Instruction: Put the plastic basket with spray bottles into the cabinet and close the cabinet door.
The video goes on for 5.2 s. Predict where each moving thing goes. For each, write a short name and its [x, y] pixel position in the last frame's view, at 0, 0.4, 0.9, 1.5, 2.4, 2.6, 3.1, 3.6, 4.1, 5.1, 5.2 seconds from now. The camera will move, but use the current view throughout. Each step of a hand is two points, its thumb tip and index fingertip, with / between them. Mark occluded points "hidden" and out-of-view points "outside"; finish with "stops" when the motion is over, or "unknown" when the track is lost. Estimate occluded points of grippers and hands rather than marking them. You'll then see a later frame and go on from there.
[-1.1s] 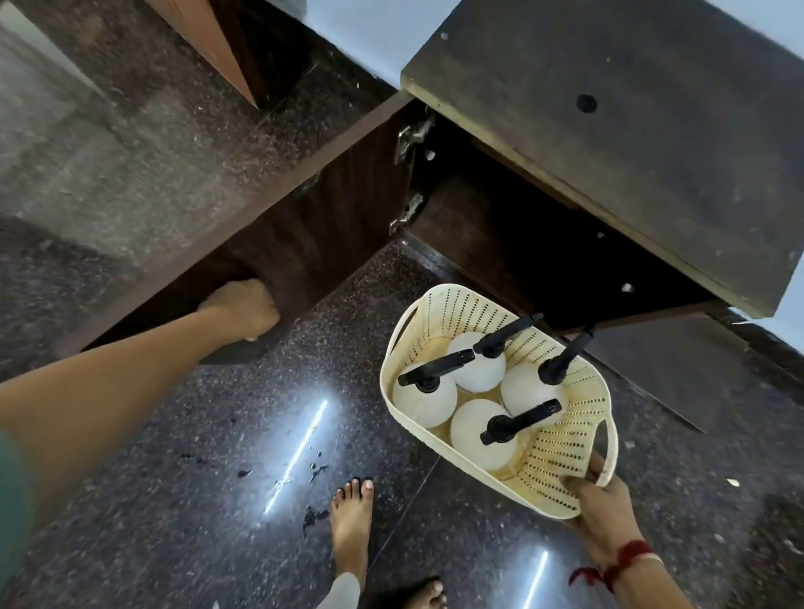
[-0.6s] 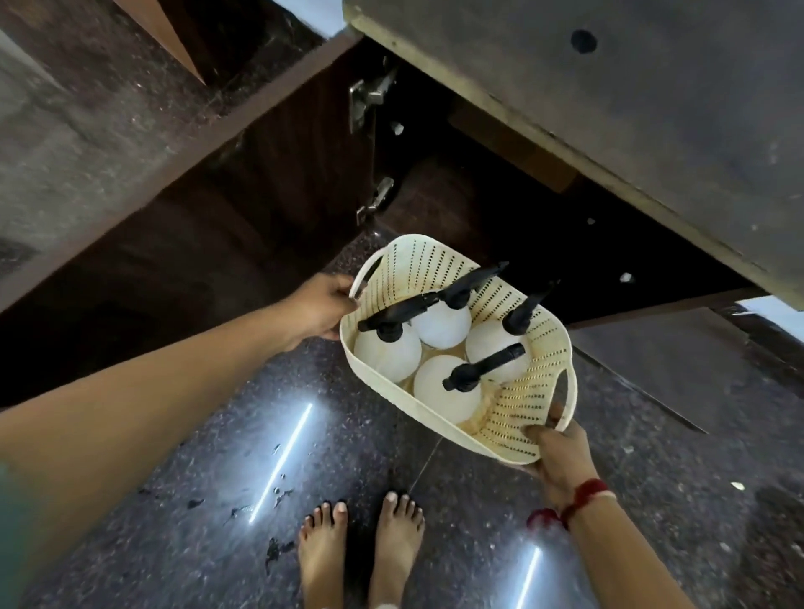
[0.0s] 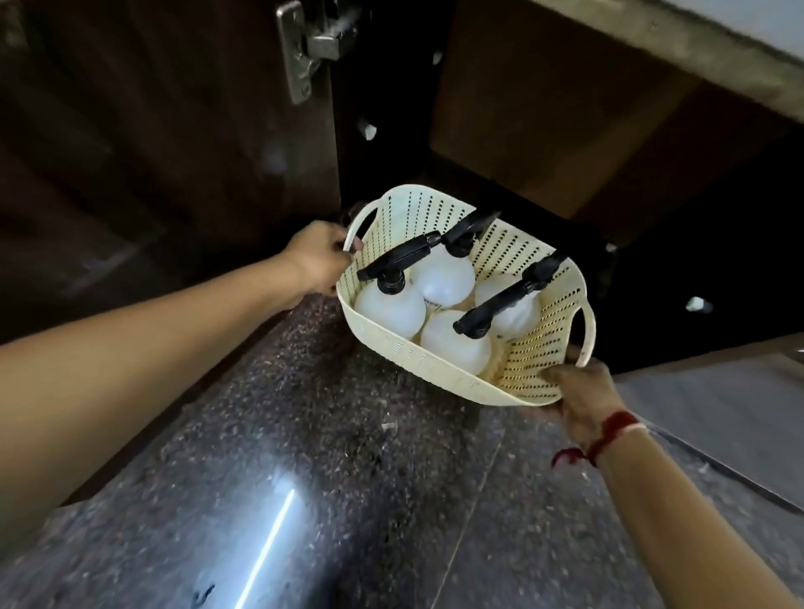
cream plastic basket with spray bottles: [462, 299] [477, 270] [501, 219] [502, 211] [504, 212] [504, 212] [504, 212] [504, 212] [504, 212] hidden hidden
dark brown cabinet door: [138, 188] [138, 188] [138, 188] [138, 188] [138, 188] [138, 188] outside [39, 275] [403, 358] [581, 174] [577, 166]
left hand: [345, 256]/[362, 251] [371, 225]/[387, 221] [419, 173]/[414, 169] [410, 167]/[403, 143] unknown
right hand: [536, 376]/[538, 352] [543, 346]/[544, 324] [564, 281]/[560, 270] [575, 239]/[598, 250] unknown

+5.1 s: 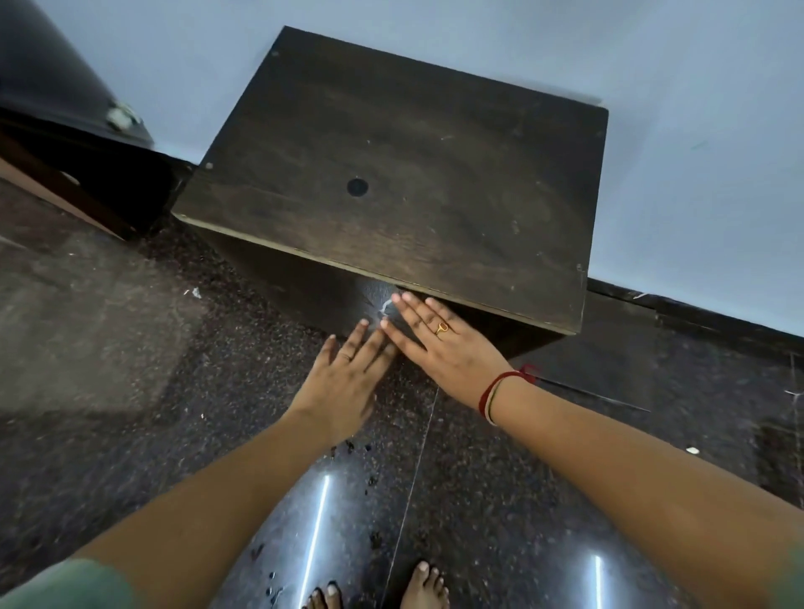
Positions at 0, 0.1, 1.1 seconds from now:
left hand: [378, 390]/[392, 331] [378, 381]/[391, 320] [352, 373]/[328, 296]
right hand: [416, 348]/[389, 307] [419, 347]/[394, 304] [392, 366]/[416, 297]

